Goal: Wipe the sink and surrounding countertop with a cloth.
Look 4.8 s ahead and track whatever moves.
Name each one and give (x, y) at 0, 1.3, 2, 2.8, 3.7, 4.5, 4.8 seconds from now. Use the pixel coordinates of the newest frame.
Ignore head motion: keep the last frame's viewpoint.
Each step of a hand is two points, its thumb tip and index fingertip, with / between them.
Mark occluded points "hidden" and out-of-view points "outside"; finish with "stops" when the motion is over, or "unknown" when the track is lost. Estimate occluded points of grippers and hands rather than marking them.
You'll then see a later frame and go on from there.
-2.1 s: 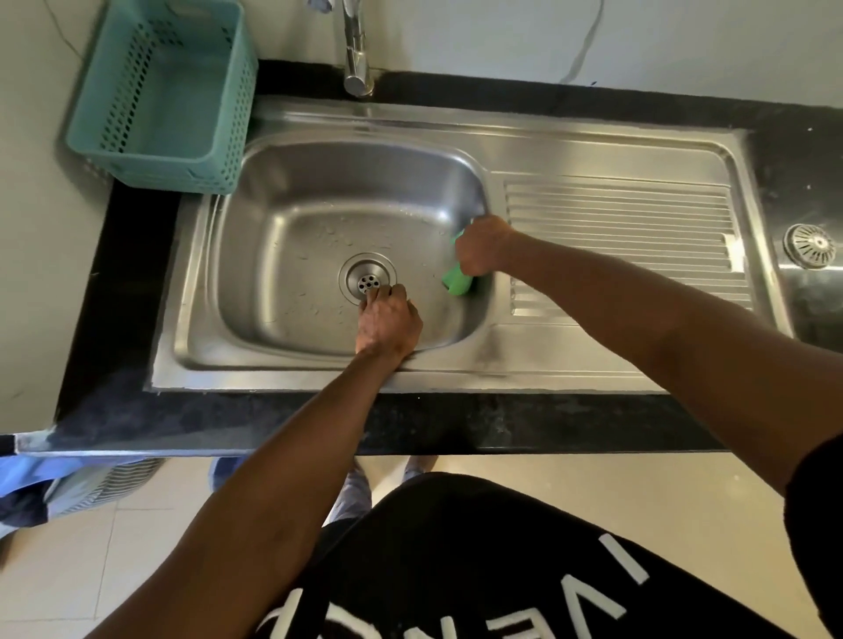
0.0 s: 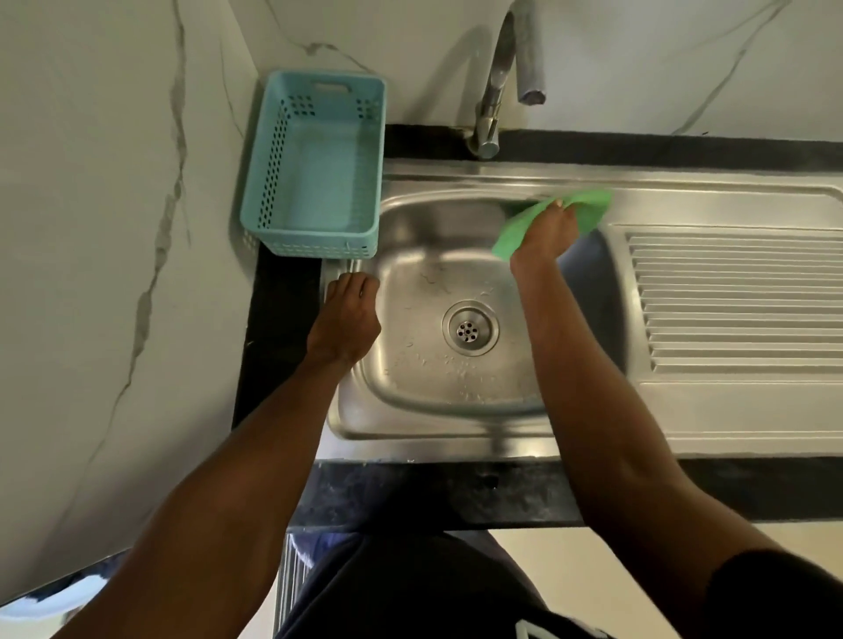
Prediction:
green cleaning cloth: (548, 216) (557, 186) (623, 333) (430, 438) (570, 434) outside outside
left hand: (354, 315)/(364, 299) (440, 344)/(449, 324) (519, 374)/(522, 357) (348, 434)/(348, 405) (519, 429)/(514, 418) (842, 406)/(831, 386) (825, 392)/(824, 388)
right hand: (551, 208)/(534, 207) (560, 215)/(546, 189) (652, 344)/(624, 325) (463, 451)/(445, 437) (597, 456)/(576, 429) outside outside

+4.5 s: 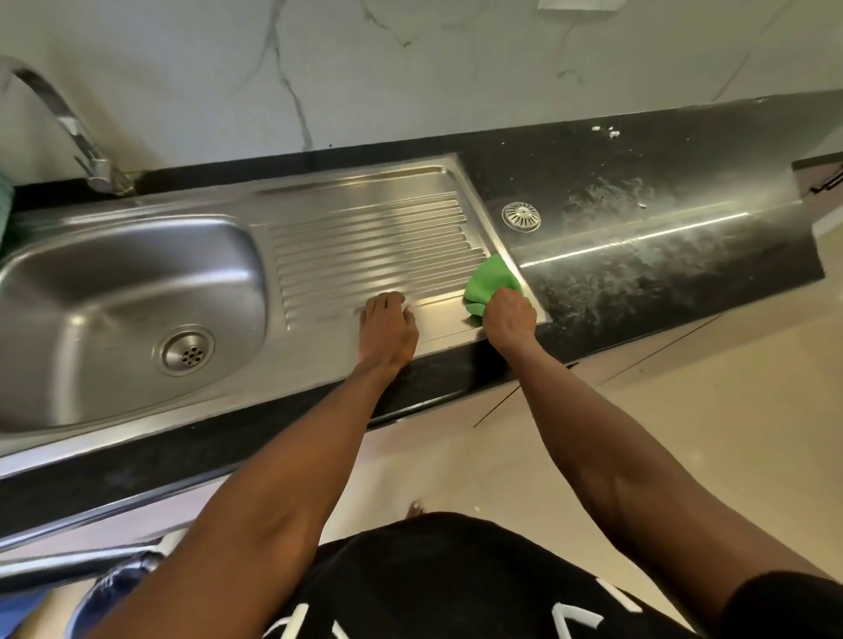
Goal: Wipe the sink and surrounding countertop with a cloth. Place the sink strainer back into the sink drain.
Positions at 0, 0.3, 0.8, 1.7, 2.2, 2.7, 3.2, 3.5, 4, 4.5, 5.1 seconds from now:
green cleaning cloth: (490, 283) (445, 304) (342, 309) (161, 309) outside outside outside outside outside outside outside
left hand: (406, 309)/(404, 298) (393, 303)/(398, 301) (257, 297)/(275, 311) (64, 318)/(66, 304) outside outside outside outside outside outside outside
right hand: (499, 310)/(499, 308) (452, 316)/(453, 319) (351, 300)/(335, 292) (182, 293)/(180, 290) outside outside outside outside outside outside (1, 238)/outside

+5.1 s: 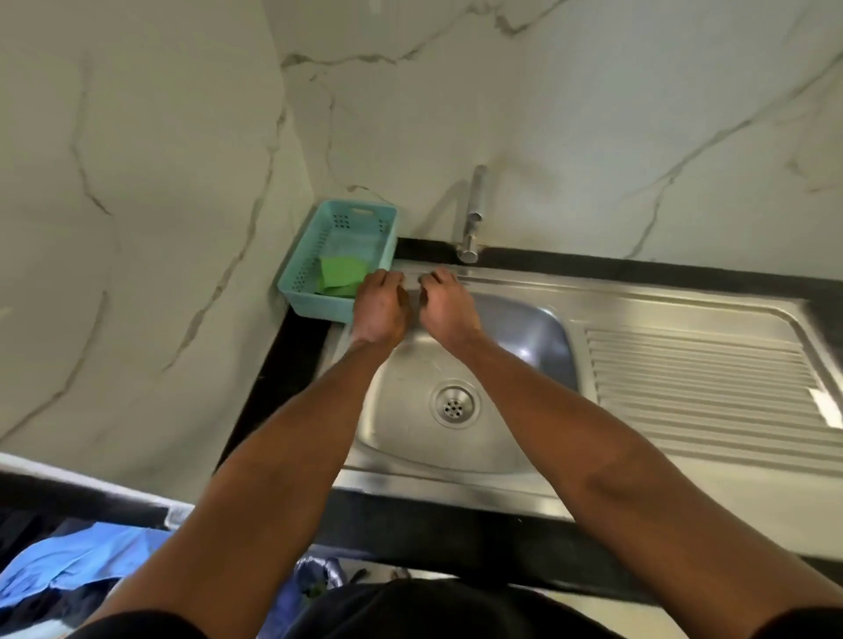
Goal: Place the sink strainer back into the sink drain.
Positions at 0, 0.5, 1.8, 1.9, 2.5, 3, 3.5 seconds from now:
round metal sink strainer: outside outside outside outside (717, 359) (486, 364) (458, 402)
left hand: (395, 294)/(397, 286) (691, 377)/(694, 346) outside outside (702, 361)/(695, 358) (466, 363)/(461, 365) (439, 397)/(436, 397)
right hand: (430, 298)/(425, 289) (745, 382)/(730, 371) outside outside (748, 347)/(720, 358) (512, 361)/(509, 365) (489, 398)/(479, 400)

